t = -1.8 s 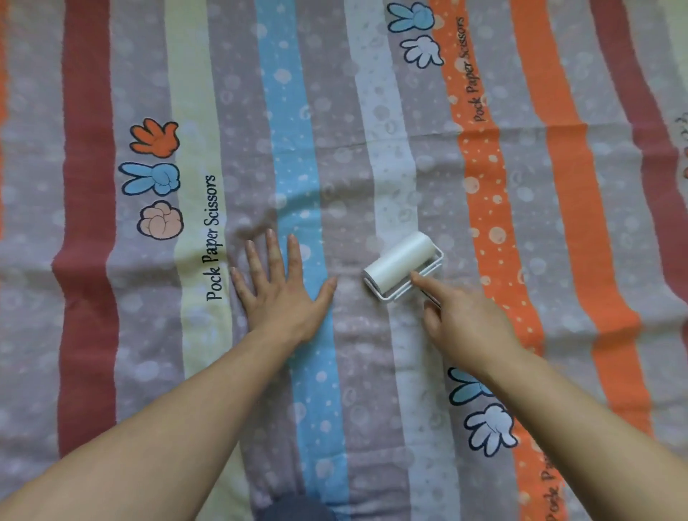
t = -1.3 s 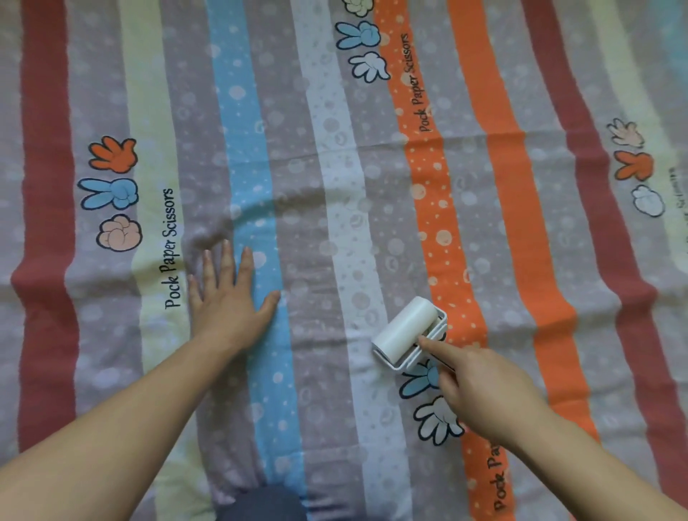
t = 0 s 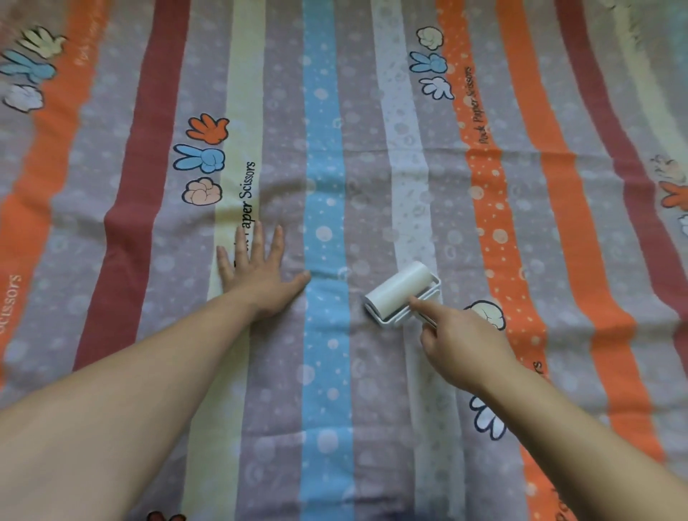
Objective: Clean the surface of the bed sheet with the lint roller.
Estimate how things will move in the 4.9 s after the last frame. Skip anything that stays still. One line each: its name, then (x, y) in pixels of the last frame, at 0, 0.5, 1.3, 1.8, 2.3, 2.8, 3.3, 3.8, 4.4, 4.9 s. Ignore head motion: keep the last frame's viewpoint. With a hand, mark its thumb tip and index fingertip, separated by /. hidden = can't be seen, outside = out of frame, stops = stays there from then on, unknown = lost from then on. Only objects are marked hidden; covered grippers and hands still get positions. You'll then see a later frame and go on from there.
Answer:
white lint roller: (404, 295) (447, 324) (318, 251) (368, 325) (253, 200) (248, 206) (298, 303) (333, 362) (197, 213) (241, 302)
left hand: (310, 272)/(279, 225) (281, 281)/(236, 233) (256, 268)/(220, 229) (234, 280)/(206, 238) (220, 267)/(177, 218) (213, 263)/(175, 216) (217, 264)/(178, 219) (184, 301)/(153, 257) (182, 302)/(130, 231) (168, 280)/(132, 232)
right hand: (428, 321)/(406, 292) (485, 334)/(457, 322) (336, 277)/(323, 257) (390, 347)/(374, 323) (272, 222)/(261, 200) (257, 232)/(255, 209) (316, 330)/(305, 299) (362, 374)/(341, 348) (206, 239)/(206, 211) (253, 329)/(247, 299)

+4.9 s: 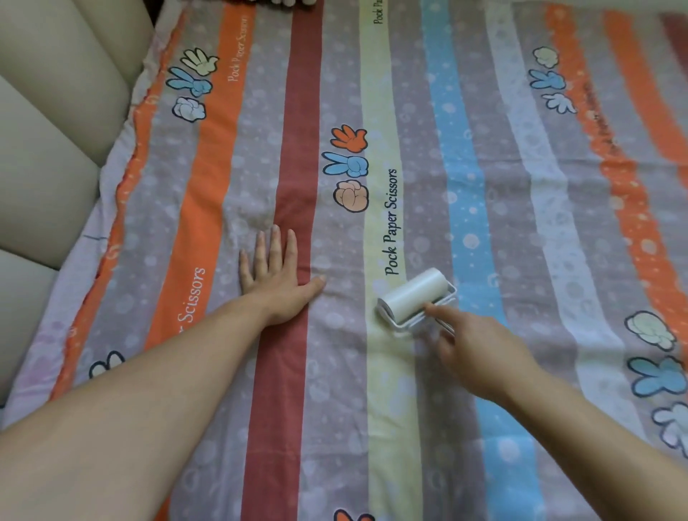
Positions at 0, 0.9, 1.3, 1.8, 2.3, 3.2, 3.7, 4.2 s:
white lint roller: (418, 300) (308, 196) (355, 282) (404, 327) (271, 193) (358, 317) (238, 201) (311, 324)
left hand: (324, 278)/(289, 230) (280, 274)/(247, 232) (276, 274)/(248, 232) (265, 278)/(225, 236) (256, 272)/(221, 234) (216, 281)/(153, 250) (216, 283)/(162, 255) (198, 289)/(153, 258)
right hand: (437, 327)/(420, 297) (321, 223)/(312, 195) (375, 310)/(358, 284) (440, 344)/(411, 328) (284, 219)/(276, 200) (391, 333)/(366, 312) (254, 234)/(243, 204) (331, 355)/(315, 323)

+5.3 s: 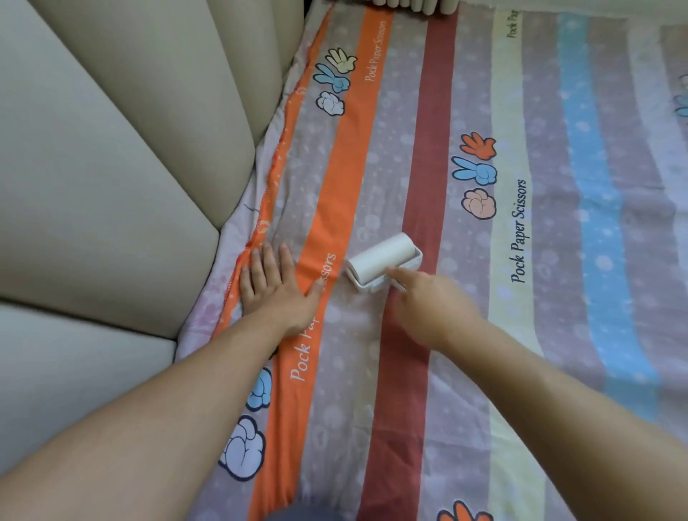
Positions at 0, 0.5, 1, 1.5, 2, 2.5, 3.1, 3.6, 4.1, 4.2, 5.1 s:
white lint roller: (384, 262) (408, 270) (307, 194) (380, 305) (295, 251) (303, 285) (402, 411) (260, 306) (370, 410) (410, 444) (494, 438)
left hand: (319, 276)/(279, 242) (306, 290)/(252, 254) (302, 289)/(252, 257) (278, 302)/(245, 267) (276, 352)/(243, 318) (282, 352)/(234, 311) (269, 355)/(237, 306) (270, 399)/(221, 344) (275, 397)/(221, 350) (277, 398)/(226, 345) (414, 427)/(368, 337)
right hand: (402, 292)/(385, 266) (444, 295)/(409, 270) (318, 224)/(313, 206) (405, 341)/(378, 307) (325, 280)/(300, 255) (325, 318)/(306, 289) (433, 441)/(402, 401) (291, 341)/(269, 308) (403, 442)/(375, 403) (453, 471)/(411, 430) (537, 479)/(496, 430)

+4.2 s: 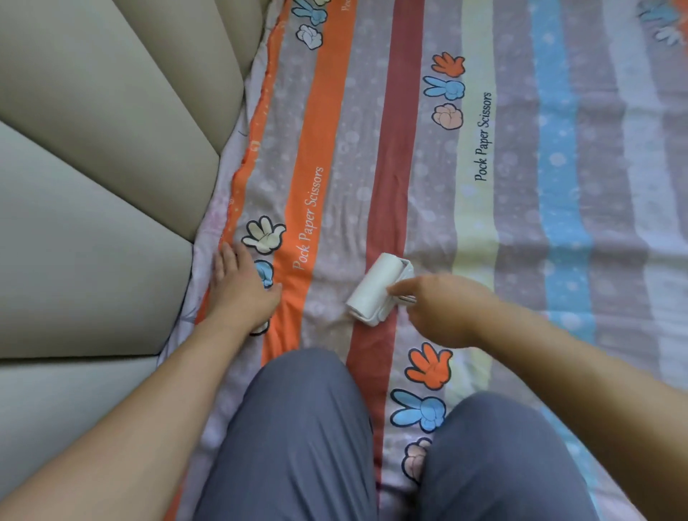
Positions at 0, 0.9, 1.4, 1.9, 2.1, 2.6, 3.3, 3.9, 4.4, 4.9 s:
white lint roller: (381, 290) (450, 289) (518, 248) (499, 223) (514, 238) (605, 308) (590, 199) (616, 254) outside outside
left hand: (279, 281)/(233, 241) (390, 295)/(350, 229) (435, 287)/(414, 217) (440, 273)/(416, 207) (467, 284)/(438, 213) (535, 328)/(479, 246) (550, 296)/(484, 222) (512, 266)/(484, 223) (601, 310)/(591, 271) (681, 331)/(593, 271)
right hand: (412, 301)/(382, 283) (482, 312)/(452, 285) (563, 269)/(528, 249) (525, 248)/(502, 225) (540, 267)/(515, 236) (644, 347)/(602, 309) (632, 213)/(596, 196) (649, 277)/(616, 251) outside outside

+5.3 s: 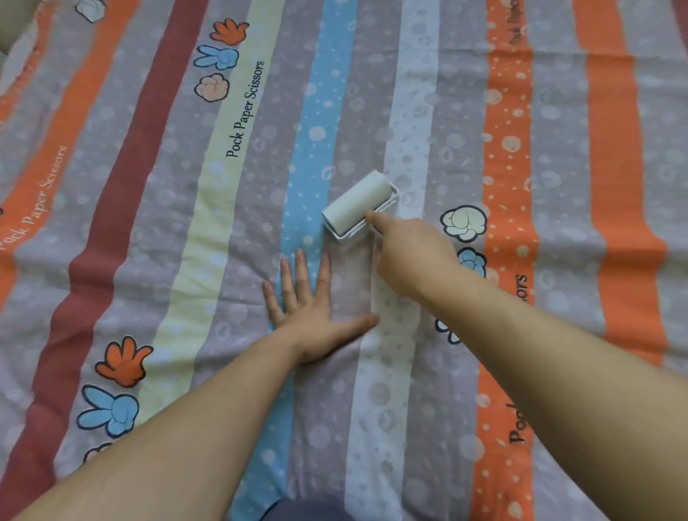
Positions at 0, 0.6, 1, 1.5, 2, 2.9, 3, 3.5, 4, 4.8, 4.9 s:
white lint roller: (361, 205) (481, 332) (469, 218) (457, 234) (532, 312) (485, 176) (494, 188) (604, 298) (627, 197) outside outside
left hand: (378, 318)/(325, 254) (395, 328)/(338, 243) (416, 328)/(372, 220) (422, 319)/(363, 220) (462, 321)/(387, 226) (505, 306)/(427, 219) (506, 308)/(426, 218) (526, 310)/(439, 218) (573, 321)/(469, 222) (631, 351)/(528, 239) (647, 355)/(542, 242)
right hand: (390, 244)/(369, 215) (520, 373)/(484, 329) (506, 256)/(475, 220) (490, 273)/(465, 238) (573, 349)/(539, 307) (513, 212)/(487, 180) (521, 221)/(497, 192) (651, 337)/(609, 296) (656, 235)/(622, 200) outside outside

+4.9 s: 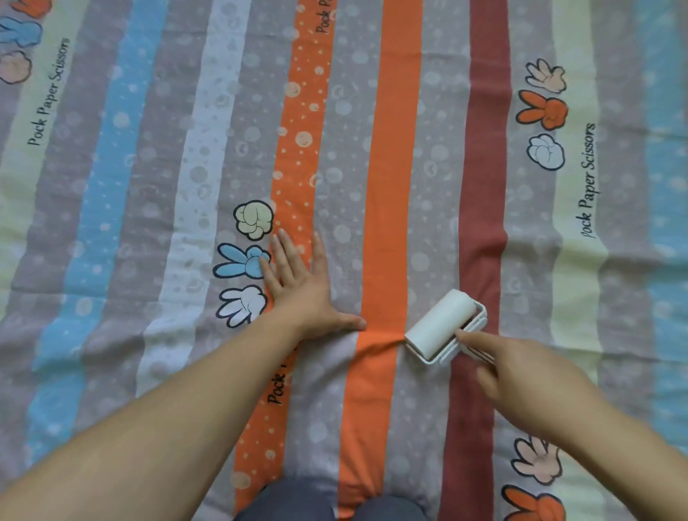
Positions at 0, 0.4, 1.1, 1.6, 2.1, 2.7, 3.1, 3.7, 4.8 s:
white lint roller: (446, 328) (391, 198) (502, 340) (595, 362) (495, 256) (612, 366) (571, 232) (642, 338) (620, 271)
left hand: (373, 326)/(309, 231) (382, 327)/(327, 233) (430, 338)/(359, 238) (486, 358)/(404, 257) (477, 353)/(400, 256) (513, 355)/(435, 257) (534, 356)/(450, 259) (561, 363)/(476, 265) (604, 356)/(507, 269)
right hand: (476, 359)/(448, 320) (417, 226)/(400, 198) (534, 372)/(505, 332) (649, 390)/(598, 356) (519, 289)/(499, 255) (663, 397)/(614, 358) (604, 264)/(574, 233) (679, 368)/(640, 337) (652, 303)/(624, 269)

